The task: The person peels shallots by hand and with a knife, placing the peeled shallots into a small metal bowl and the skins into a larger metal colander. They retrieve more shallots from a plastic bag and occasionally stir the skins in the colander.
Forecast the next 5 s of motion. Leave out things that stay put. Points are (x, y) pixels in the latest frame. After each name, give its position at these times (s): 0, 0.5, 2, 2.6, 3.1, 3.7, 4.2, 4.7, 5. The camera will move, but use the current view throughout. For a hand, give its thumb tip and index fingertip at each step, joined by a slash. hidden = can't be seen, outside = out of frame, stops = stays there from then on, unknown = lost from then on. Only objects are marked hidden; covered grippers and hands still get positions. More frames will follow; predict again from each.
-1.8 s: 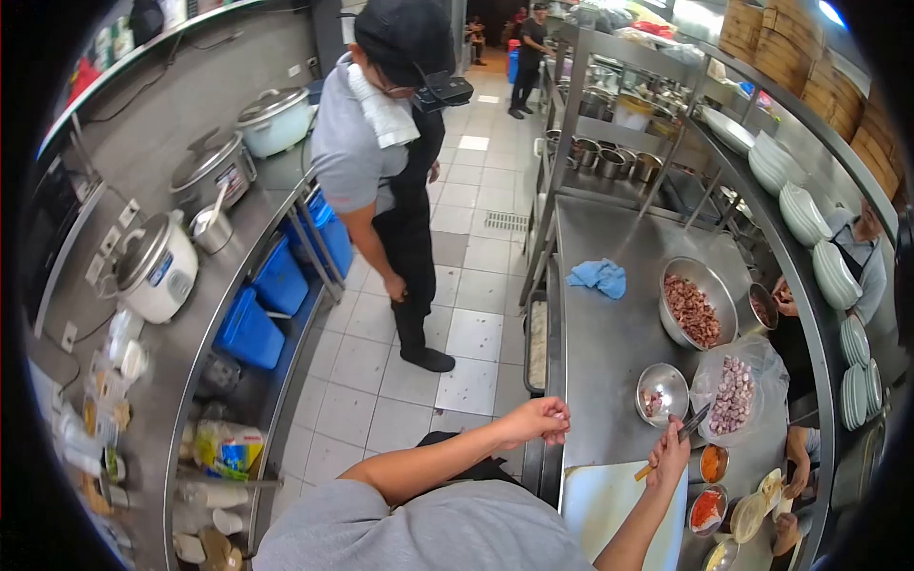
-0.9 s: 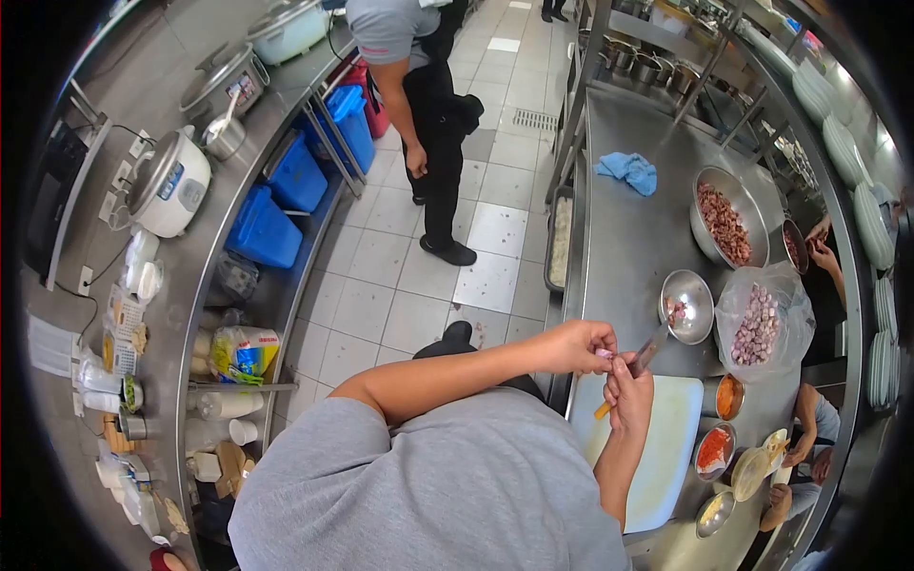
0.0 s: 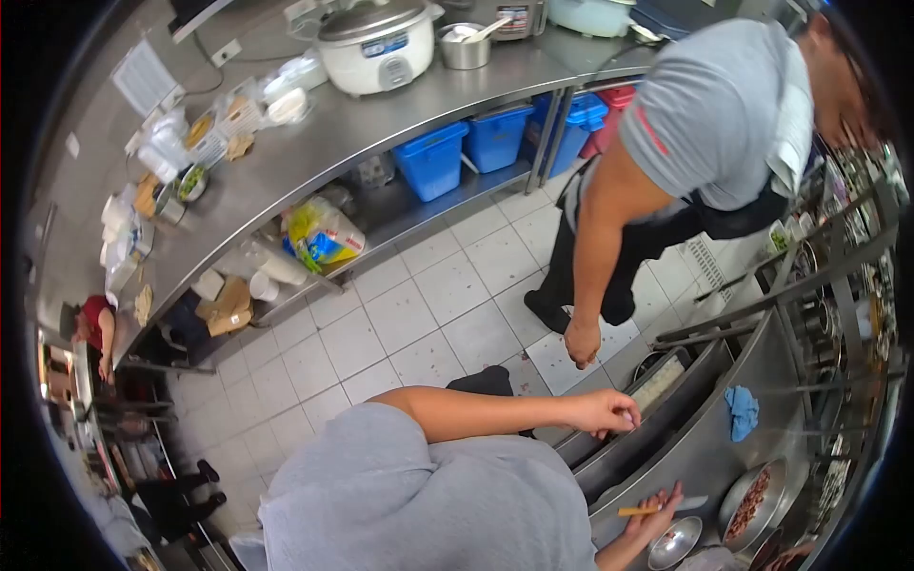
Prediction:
small paring knife with orange-brown handle: (664, 507) (644, 506) (721, 497) (711, 521) (699, 552) outside outside outside (688, 563)
small pale purple shallot: (628, 417) (645, 488) (738, 483) (735, 509) (726, 538) (713, 562) (722, 548) (743, 526) (751, 525)
left hand: (630, 423)/(632, 425) (651, 493)/(650, 485) (739, 485)/(737, 483) (736, 510)/(737, 506) (721, 544)/(724, 539) (711, 561)/(716, 559) (729, 545)/(721, 549) (743, 523)/(745, 525) (748, 521)/(757, 521)
right hand: (682, 494)/(680, 482) (664, 494)/(658, 482) (721, 495)/(729, 491) (722, 517)/(725, 514) (712, 554)/(715, 544) outside/(704, 567) outside/(715, 567) outside (698, 564)/(696, 560)

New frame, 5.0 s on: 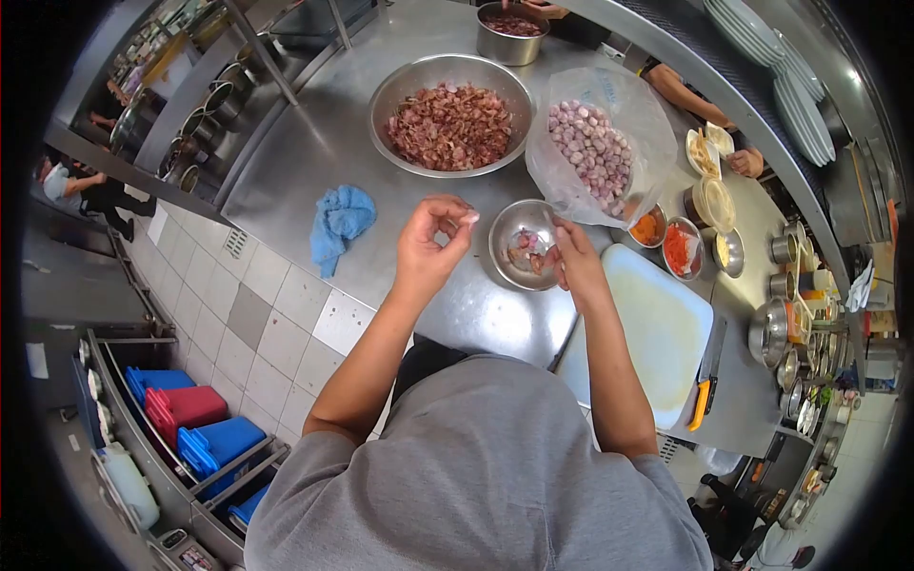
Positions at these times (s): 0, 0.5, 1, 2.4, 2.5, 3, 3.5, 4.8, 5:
small paring knife with orange-brown handle: (558, 250) (500, 256) (453, 289) (488, 300) (517, 291) (603, 323) (613, 318) (532, 278) (512, 266)
small pale purple shallot: (471, 217) (477, 245) (423, 279) (386, 296) (379, 284) (470, 207) hidden hidden hidden
left hand: (466, 226)/(462, 210) (484, 255)/(483, 234) (428, 282)/(421, 273) (378, 301)/(387, 279) (372, 290)/(380, 270) (478, 218)/(478, 195) (541, 165)/(541, 145) (426, 167)/(425, 154) (419, 153)/(422, 147)
right hand: (558, 236)/(551, 223) (501, 268)/(496, 227) (447, 297)/(436, 263) (484, 275)/(464, 259) (522, 266)/(500, 249) (593, 312)/(582, 293) (606, 300)/(597, 283) (521, 258)/(514, 243) (497, 248)/(492, 233)

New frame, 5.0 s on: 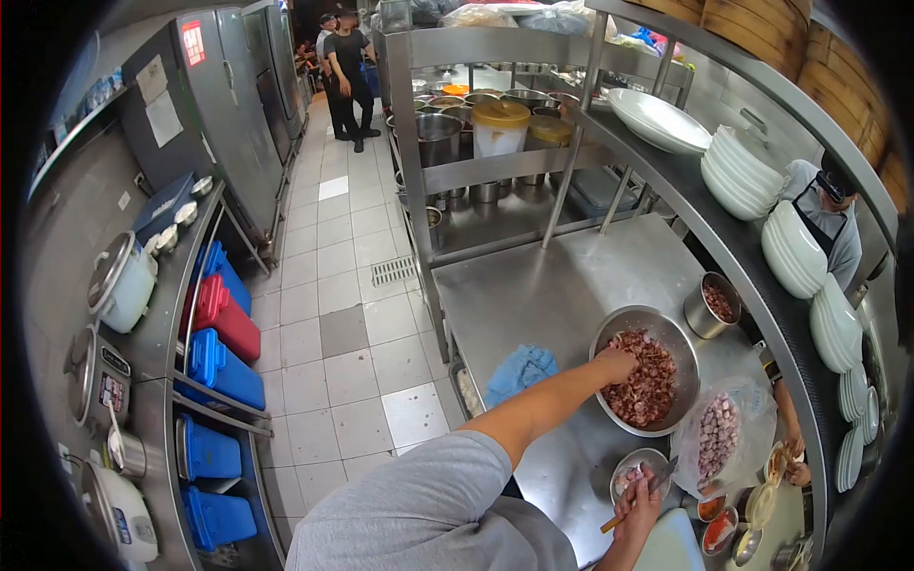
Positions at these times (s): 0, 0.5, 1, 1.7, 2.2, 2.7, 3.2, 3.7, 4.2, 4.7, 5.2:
small paring knife with orange-brown handle: (643, 494) (652, 501) (670, 478) (653, 521) (645, 493) (635, 496) (641, 512) (640, 510) (644, 517) (661, 527) (665, 529)
large metal colander of shallot skins: (646, 370) (646, 370) (646, 370) (646, 370) (646, 370) (646, 370) (635, 377) stops
left hand: (624, 377)/(626, 373) (639, 384)/(633, 377) (655, 389)/(646, 379) (619, 420)/(623, 396) (612, 395)/(615, 392) (613, 392)/(612, 391) (629, 355)/(636, 347) (618, 386)/(631, 375) (634, 379)/(635, 370) (633, 353)/(638, 347) (644, 380)/(643, 370)
right hand: (645, 479)/(644, 467) (668, 482)/(657, 473) (679, 465)/(669, 454) (656, 505)/(656, 493) (646, 479)/(644, 468) (635, 481)/(639, 468) (637, 502)/(644, 489) (639, 499)/(643, 489) (646, 506)/(648, 494) (663, 517)/(664, 505) (662, 521)/(663, 508)

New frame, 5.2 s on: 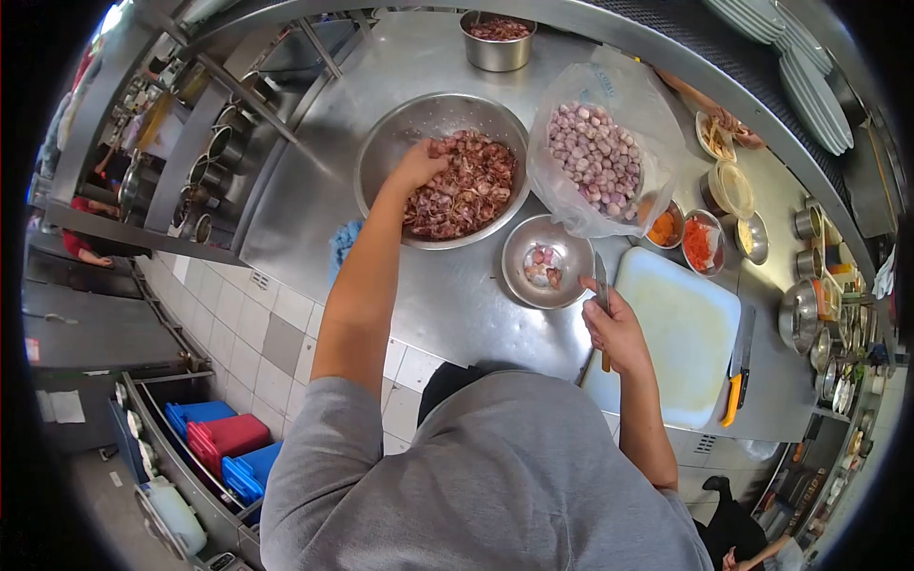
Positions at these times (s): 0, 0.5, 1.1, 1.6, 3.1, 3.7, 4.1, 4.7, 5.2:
small paring knife with orange-brown handle: (603, 308) (544, 243) (563, 290) (563, 276) (556, 293) (563, 295) (574, 283) (555, 278) (551, 294)
small shallot with reddish skin: hidden (510, 210) (546, 268) (548, 262) (537, 274) (545, 265) (535, 259) (533, 266) (529, 275)
left hand: (451, 164)/(443, 156) (494, 214)/(498, 197) (535, 277)/(539, 256) (541, 268)/(544, 248) (534, 281)/(538, 258) (541, 271)/(546, 247) (535, 264)/(539, 245) (535, 270)/(529, 258) (534, 284)/(527, 262)
right hand: (587, 304)/(581, 284) (549, 254)/(536, 231) (560, 303)/(555, 272) (563, 271)/(558, 263) (557, 306)/(551, 272) (562, 277)/(554, 266) (574, 262)/(565, 255) (556, 288)/(546, 256) (554, 310)/(546, 269)

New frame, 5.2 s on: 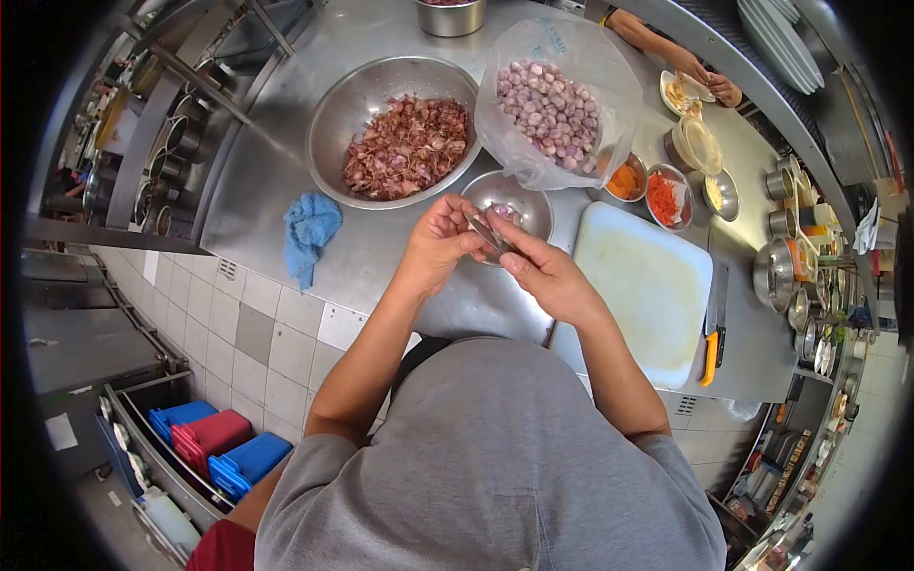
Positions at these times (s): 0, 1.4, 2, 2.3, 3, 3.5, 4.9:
small paring knife with orange-brown handle: (500, 244) (496, 254) (495, 247) (498, 249) (496, 252) (519, 251) (509, 242)
right hand: (503, 260)/(494, 218) (499, 268)/(486, 226) (500, 266)/(487, 227) (503, 263)/(490, 222) (500, 268)/(488, 228) (516, 234)/(500, 209) (509, 251)/(499, 213)

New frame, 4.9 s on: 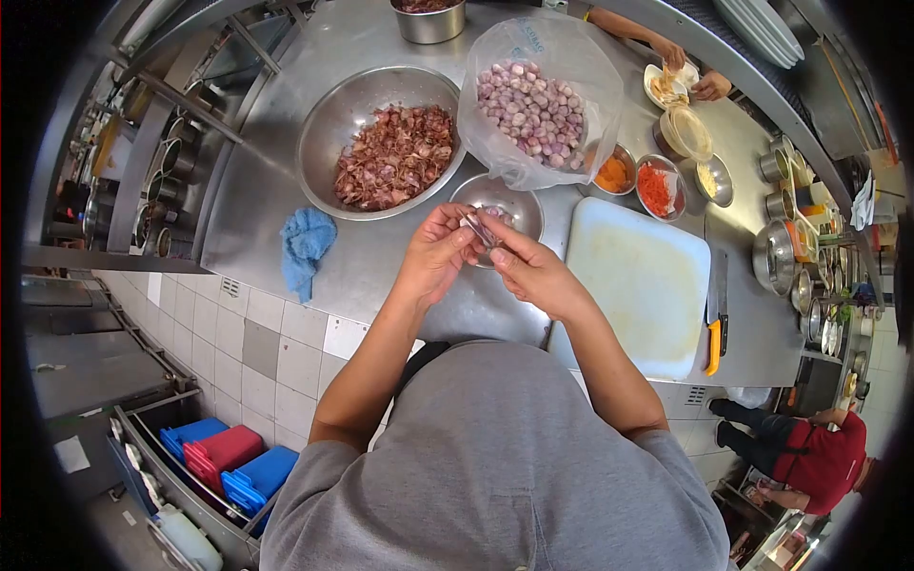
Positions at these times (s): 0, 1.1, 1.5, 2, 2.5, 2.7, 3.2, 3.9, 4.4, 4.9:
small paring knife with orange-brown handle: (494, 244) (494, 244) (488, 244) (501, 246) (491, 246) (489, 248) (495, 240) (493, 242) (495, 244) (518, 256)
small shallot with reddish skin: (468, 221) (466, 225) (466, 228) (473, 218) (464, 228) (463, 230) (462, 220) (464, 228) (466, 228) (438, 211)
left hand: (466, 230)/(469, 215) (462, 230)/(458, 219) (466, 231)/(463, 219) (466, 226)/(468, 211) (465, 236)/(461, 218) (468, 242)/(456, 222) (458, 228)/(455, 216) (461, 236)/(456, 223) (462, 239)/(459, 224) (424, 211)/(436, 205)
right hand: (495, 252)/(483, 215) (494, 254)/(484, 216) (487, 256)/(482, 214) (503, 250)/(488, 224) (496, 252)/(489, 218) (487, 262)/(481, 223) (498, 243)/(489, 212) (492, 252)/(488, 214) (495, 257)/(478, 232) (514, 233)/(504, 213)

